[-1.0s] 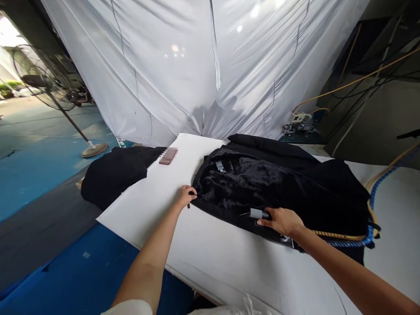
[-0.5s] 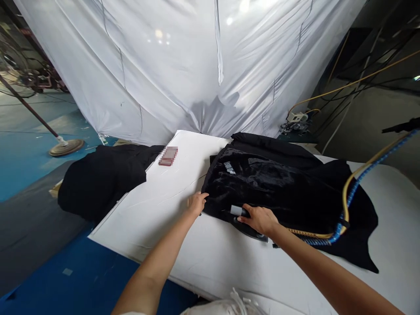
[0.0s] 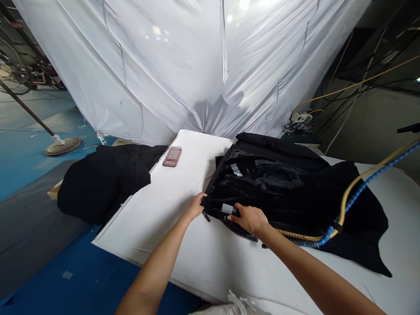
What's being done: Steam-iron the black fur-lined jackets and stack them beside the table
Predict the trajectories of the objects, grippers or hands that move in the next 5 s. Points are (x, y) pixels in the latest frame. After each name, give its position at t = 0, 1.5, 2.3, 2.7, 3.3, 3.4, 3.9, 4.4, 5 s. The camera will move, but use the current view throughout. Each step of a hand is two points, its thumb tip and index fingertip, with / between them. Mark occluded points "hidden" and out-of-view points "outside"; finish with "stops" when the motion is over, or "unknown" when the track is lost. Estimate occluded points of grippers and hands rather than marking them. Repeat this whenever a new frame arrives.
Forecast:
black steam iron with grey handle tip: (240, 224) (234, 218) (242, 235) (261, 218) (238, 222) (241, 220) (220, 213) (255, 231) (257, 238)
left hand: (201, 208)/(206, 197) (181, 182)/(187, 177) (204, 196)/(209, 196) (204, 203)/(205, 199) (200, 200)/(204, 195) (193, 197)/(198, 192) (186, 193)/(191, 188) (194, 199)/(198, 194) (205, 200)/(203, 191)
right hand: (229, 216)/(235, 211) (222, 205)/(231, 205) (229, 224)/(237, 221) (248, 208)/(256, 206) (226, 210)/(235, 210) (227, 209)/(237, 208) (208, 205)/(217, 203) (244, 220)/(252, 218) (244, 225)/(254, 224)

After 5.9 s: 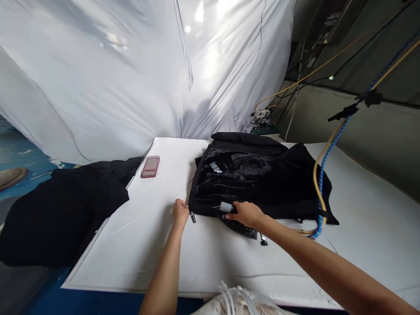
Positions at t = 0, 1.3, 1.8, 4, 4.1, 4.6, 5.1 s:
black steam iron with grey handle tip: (240, 222) (346, 235) (334, 228) (347, 228) (347, 227) (364, 233) (334, 227)
black fur-lined jacket: (256, 179) (255, 182) (250, 184) (257, 182) (258, 181) (263, 183) (264, 183)
left hand: (186, 207)/(185, 204) (253, 209)/(261, 211) (257, 217)/(254, 202) (305, 188)/(306, 185) (307, 188)/(307, 185) (286, 205)/(282, 197) (276, 197)/(276, 199)
right hand: (228, 216)/(234, 210) (328, 214)/(338, 222) (317, 211)/(323, 213) (335, 220)/(337, 219) (335, 216)/(337, 217) (346, 211)/(350, 218) (324, 224)/(321, 218)

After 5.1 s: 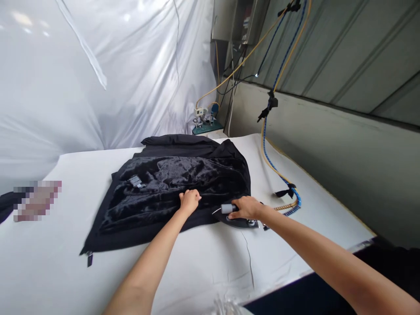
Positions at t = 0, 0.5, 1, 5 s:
black steam iron with grey handle tip: (239, 217) (234, 213) (219, 213) (278, 195)
left hand: (199, 197)/(199, 199) (177, 220)/(182, 217) (158, 220)/(165, 209) (112, 224)/(122, 210)
right hand: (228, 217)/(233, 209) (222, 211)/(227, 202) (207, 213)/(213, 204) unknown

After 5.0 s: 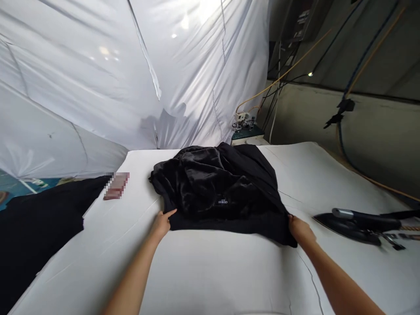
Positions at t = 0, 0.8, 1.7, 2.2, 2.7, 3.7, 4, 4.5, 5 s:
black steam iron with grey handle tip: (353, 226) (353, 226) (353, 226) (353, 226) (361, 233) (289, 230) (286, 232) (261, 232) (251, 228)
black fur-lined jacket: (222, 191) (233, 192) (239, 192) stops
left hand: (166, 219)/(173, 208) (256, 235)/(257, 224) (267, 236)/(271, 225) unknown

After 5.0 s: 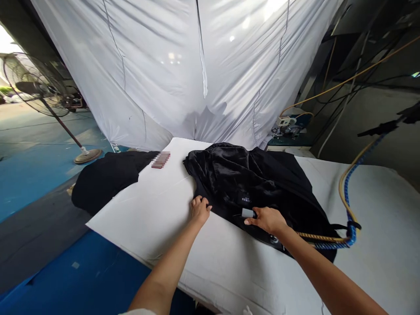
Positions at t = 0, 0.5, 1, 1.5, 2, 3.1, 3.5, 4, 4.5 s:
black steam iron with grey handle tip: (262, 230) (241, 215) (234, 212) (225, 207) (213, 200) (215, 204) (227, 216) (224, 213) (199, 202)
black fur-lined jacket: (256, 192) (249, 190) (244, 185) (243, 183) (245, 184) (230, 181) stops
left hand: (210, 205)/(207, 203) (199, 194)/(207, 184) (197, 194)/(201, 178) (196, 188)/(203, 175) (196, 186)/(204, 177) (172, 190)/(176, 184) (188, 191)/(190, 187) (194, 184)/(194, 185) (183, 177)/(185, 173)
right hand: (245, 219)/(254, 217) (229, 203)/(241, 206) (223, 201)/(235, 203) (216, 197)/(227, 202) (205, 192)/(214, 192) (206, 190)/(216, 194) (219, 200)/(229, 204) (215, 199)/(225, 201) (188, 193)/(199, 194)

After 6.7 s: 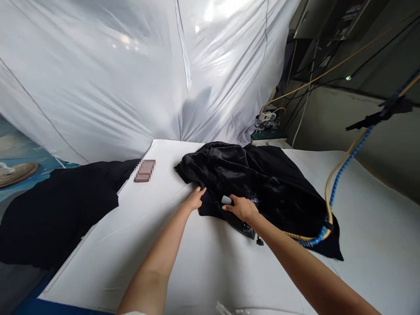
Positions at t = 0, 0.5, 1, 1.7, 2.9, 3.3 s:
black steam iron with grey handle tip: (239, 218) (220, 216) (271, 232) (272, 234) (229, 222) (245, 232)
left hand: (200, 202)/(206, 188) (198, 192)/(202, 180) (200, 195)/(201, 180) (203, 209)/(198, 201) (198, 205)/(208, 194) (196, 208)/(205, 195)
right hand: (224, 206)/(229, 200) (205, 212)/(209, 203) (253, 215)/(260, 212) (256, 222)/(259, 214) (213, 219)/(218, 212) (229, 225)/(234, 217)

